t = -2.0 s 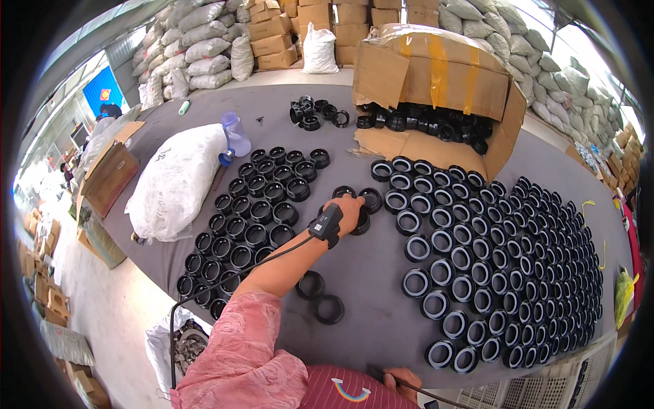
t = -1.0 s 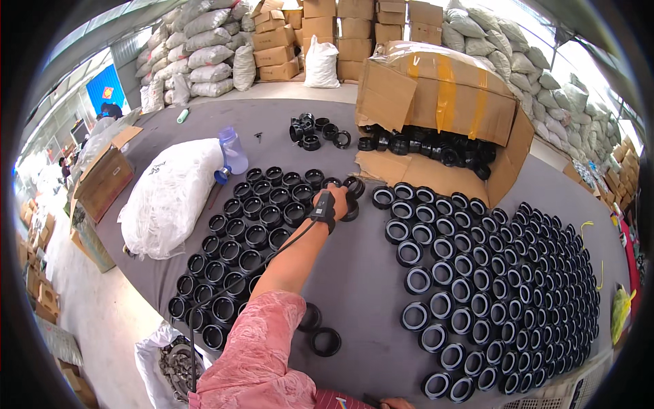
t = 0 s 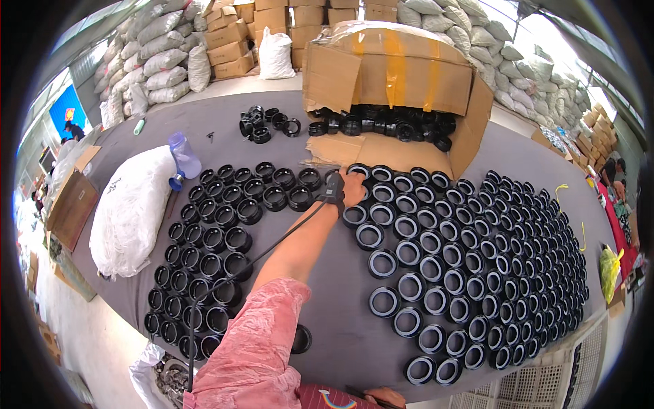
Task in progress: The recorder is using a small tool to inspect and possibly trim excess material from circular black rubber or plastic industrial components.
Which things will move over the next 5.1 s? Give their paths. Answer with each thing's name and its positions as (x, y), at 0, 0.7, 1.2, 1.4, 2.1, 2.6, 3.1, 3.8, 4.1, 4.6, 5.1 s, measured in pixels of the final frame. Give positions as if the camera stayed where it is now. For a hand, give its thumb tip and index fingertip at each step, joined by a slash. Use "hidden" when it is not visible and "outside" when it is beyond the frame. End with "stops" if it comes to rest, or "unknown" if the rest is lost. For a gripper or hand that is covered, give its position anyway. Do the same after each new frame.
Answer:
thin metal tool: hidden (415, 406) (410, 400) (412, 400) (412, 405) (414, 406) (412, 401) (414, 400) (419, 402) (258, 210) (274, 212)
white gasket ring: hidden hidden hidden hidden hidden hidden (272, 235) (272, 235) (272, 235) (273, 227) (257, 256)
black plastic ring: (274, 314) (274, 314) (274, 314) (274, 314) (273, 248) (274, 203) (266, 230) (265, 225) (266, 217) (146, 268) (169, 327)
black plastic ring: (299, 338) (299, 338) (299, 338) (299, 338) (302, 264) (297, 217) stops
black ring with white gasket: (369, 236) (331, 261) (327, 307) (327, 307) (327, 307) (327, 307) (326, 314) (327, 371) stops
black ring with white gasket: (334, 179) (328, 212) (332, 246) (332, 254) stops
black ring with white gasket: (359, 193) (359, 217) (365, 255) stops
left hand: (362, 188)/(360, 180) (355, 232)/(365, 220) (357, 274)/(373, 261) (323, 299)/(328, 277) (291, 261)/(287, 235) (290, 206)/(280, 197) (335, 329)/(329, 293) (277, 233)/(271, 222) (276, 224)/(271, 219) (134, 268)/(149, 256) (171, 322)/(187, 312)

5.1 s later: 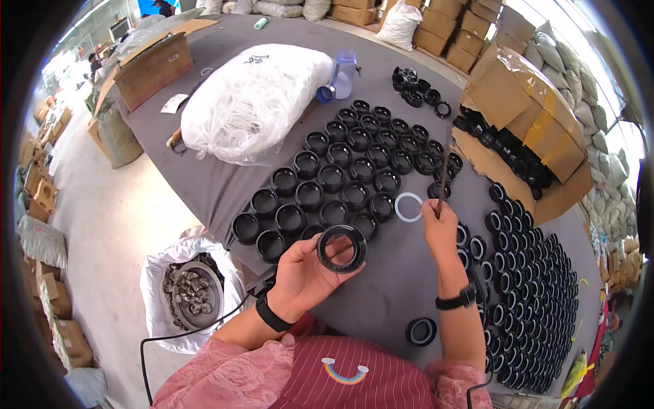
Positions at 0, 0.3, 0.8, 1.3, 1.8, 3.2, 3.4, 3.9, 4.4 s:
thin metal tool: (443, 179) (435, 215) (343, 258) (452, 337) (442, 344) (470, 356) (471, 365) (473, 364) (464, 375)
white gasket ring: (409, 207) (369, 268) (364, 283) (372, 302) (376, 306) hidden hidden hidden hidden
black plastic ring: (341, 248) (361, 265) (359, 285) (372, 305) (377, 309) (432, 195) (429, 189) (424, 178) (428, 183)
left hand: (314, 240)/(343, 235) (336, 252)/(358, 237) (336, 262)/(356, 259) (350, 265)/(385, 274) (362, 269)/(390, 282) (433, 204)/(435, 186) (421, 202)/(428, 184) (419, 184)/(424, 180) (410, 345)/(433, 316)
right hand: (422, 205)/(424, 206) (391, 252)/(387, 255) (381, 273)/(384, 265) (414, 317)/(401, 315) (384, 323)/(382, 321) (456, 333)/(440, 331) (463, 344)/(446, 344) (466, 346)/(448, 345) (448, 358)/(444, 355)

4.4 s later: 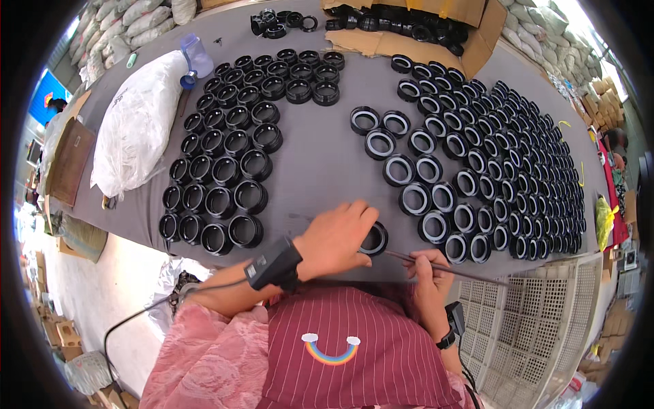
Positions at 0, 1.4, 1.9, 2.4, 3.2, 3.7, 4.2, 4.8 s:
thin metal tool: (450, 270) (434, 256) (452, 239) (423, 269) (439, 266) (463, 280) (444, 270) (434, 269)
black ring with white gasket: (371, 238) (368, 239) (369, 239) (368, 245) (342, 203) (320, 168) stops
black ring with white gasket: (365, 120) (365, 120) (365, 120) (365, 120) (365, 120) (370, 168) (375, 246) (375, 246)
left hand: (365, 260)/(372, 217) (361, 262)/(358, 248) (364, 262)/(359, 249) (367, 263)/(358, 220) (353, 140)/(359, 120) (354, 179)/(357, 170) (355, 268)/(365, 252) (361, 266)/(362, 257)
right hand: (419, 257)/(412, 256) (387, 239)/(385, 239) (392, 243)/(395, 243) (373, 248)/(374, 243) (399, 255)/(394, 253) (427, 258)/(420, 255) (397, 258)/(395, 257) (381, 246)/(382, 243)

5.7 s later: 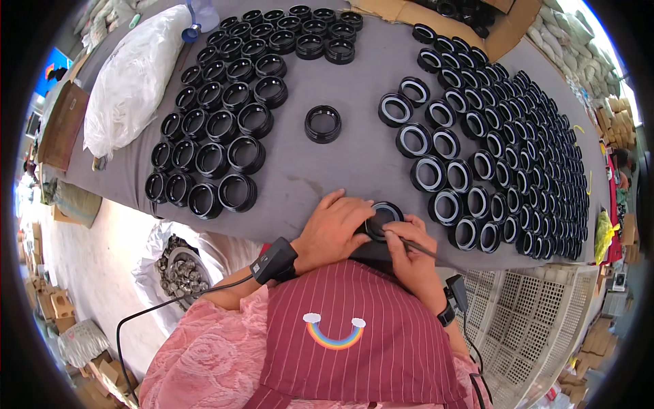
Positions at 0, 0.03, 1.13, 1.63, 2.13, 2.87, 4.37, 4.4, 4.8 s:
thin metal tool: (434, 257) (430, 259) (443, 251) (453, 248) (455, 247) (444, 267) (468, 245) (464, 246) (447, 246)
black ring with white gasket: (384, 221) (384, 222) (337, 107) stops
black ring with white gasket: (395, 109) (395, 109) (397, 110) (375, 210) (377, 217) (379, 215) (347, 178) (343, 173) (318, 167)
left hand: (366, 241)/(372, 214) (366, 242)/(372, 210) (386, 130)/(394, 112) (353, 221)/(365, 215) (356, 236)/(369, 231) (364, 237)/(369, 228) (342, 183)/(336, 181) (333, 169)/(328, 172) (333, 167)/(329, 137)
right hand: (389, 234)/(389, 232) (388, 233)/(389, 231) (404, 236)/(397, 234) (426, 233)/(417, 231) (403, 229)/(400, 230) (399, 220)/(401, 217) (426, 220)/(417, 220) (423, 223)/(415, 223) (407, 232)/(401, 232)

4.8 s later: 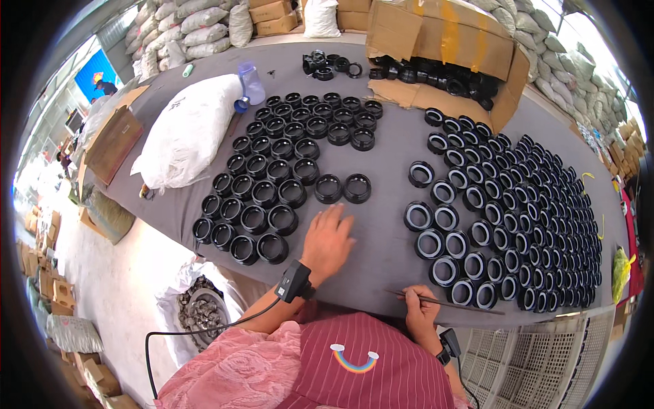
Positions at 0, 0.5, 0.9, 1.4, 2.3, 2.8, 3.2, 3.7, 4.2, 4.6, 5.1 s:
thin metal tool: (445, 304) (447, 304) (455, 305) (437, 309) (428, 300) (439, 312) (440, 293) (438, 301) (446, 307) (442, 306) (441, 305)
black ring with white gasket: (328, 188) (328, 188) (328, 188) (328, 188) (328, 188) (328, 188) (328, 188) (328, 188) (328, 188) (330, 182) (340, 164)
black ring with white gasket: (357, 188) (357, 188) (357, 188) (357, 188) (357, 188) (357, 188) (357, 188) (357, 188) (357, 188) (359, 186) (369, 165)
black ring with white gasket: (339, 235) (315, 227) (315, 227) (315, 227) (315, 227) (315, 227) (315, 227) (315, 227) (315, 227) (318, 208) (324, 189)
black ring with white gasket: (418, 216) (420, 217) (392, 243) (376, 283) (378, 282) (377, 282) (377, 283) (377, 279) (348, 232) (352, 215) hidden
left hand: (351, 236)/(349, 212) (411, 234)/(424, 205) (381, 257)/(394, 221) (361, 303)/(367, 291) (362, 302)/(363, 292) (363, 301)/(365, 291) (363, 300)/(365, 289) (377, 297)/(377, 257) (365, 252)/(364, 210) (373, 223)/(364, 190) (374, 180)/(371, 160)
right hand: (410, 292)/(405, 292) (410, 294)/(406, 296) (419, 292)/(412, 294) (395, 290)/(394, 289) (385, 290)/(386, 286) (395, 281)/(397, 280) (387, 292)/(388, 289) (404, 284)/(400, 281) (411, 293)/(406, 293) (404, 296)/(399, 295) (401, 298)/(398, 297)

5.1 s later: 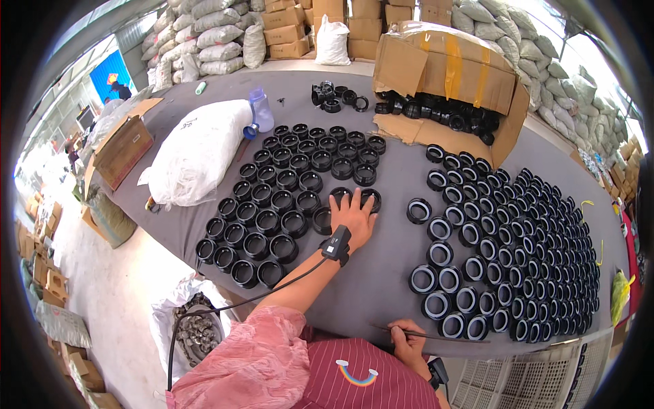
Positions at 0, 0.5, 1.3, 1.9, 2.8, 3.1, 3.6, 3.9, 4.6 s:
thin metal tool: (431, 336) (431, 336) (429, 336) (414, 334) (400, 325) (412, 317) (413, 319) (406, 314) (398, 317)
black ring with white gasket: (369, 200) (365, 190) (360, 187) (360, 187) (360, 187) (360, 187) (360, 187) (360, 187) hidden
black ring with white gasket: (325, 221) (325, 218) (324, 217) (332, 206) (332, 206) (332, 206) (332, 206) (332, 206) hidden
left hand: (373, 215)/(372, 196) (379, 209)/(371, 185) (358, 246)/(341, 213) (378, 261)/(382, 230) (393, 337)/(397, 343) (403, 328)/(391, 336) (402, 329)/(392, 335) (394, 327)/(386, 333) (391, 334)/(385, 338)
right hand: (393, 328)/(390, 327) (394, 329)/(390, 328) (393, 331)/(389, 329) (393, 329)/(389, 328) (373, 337)/(375, 337) (429, 391)/(432, 394) (493, 407)/outside (519, 406)/outside (549, 376)/(558, 376)

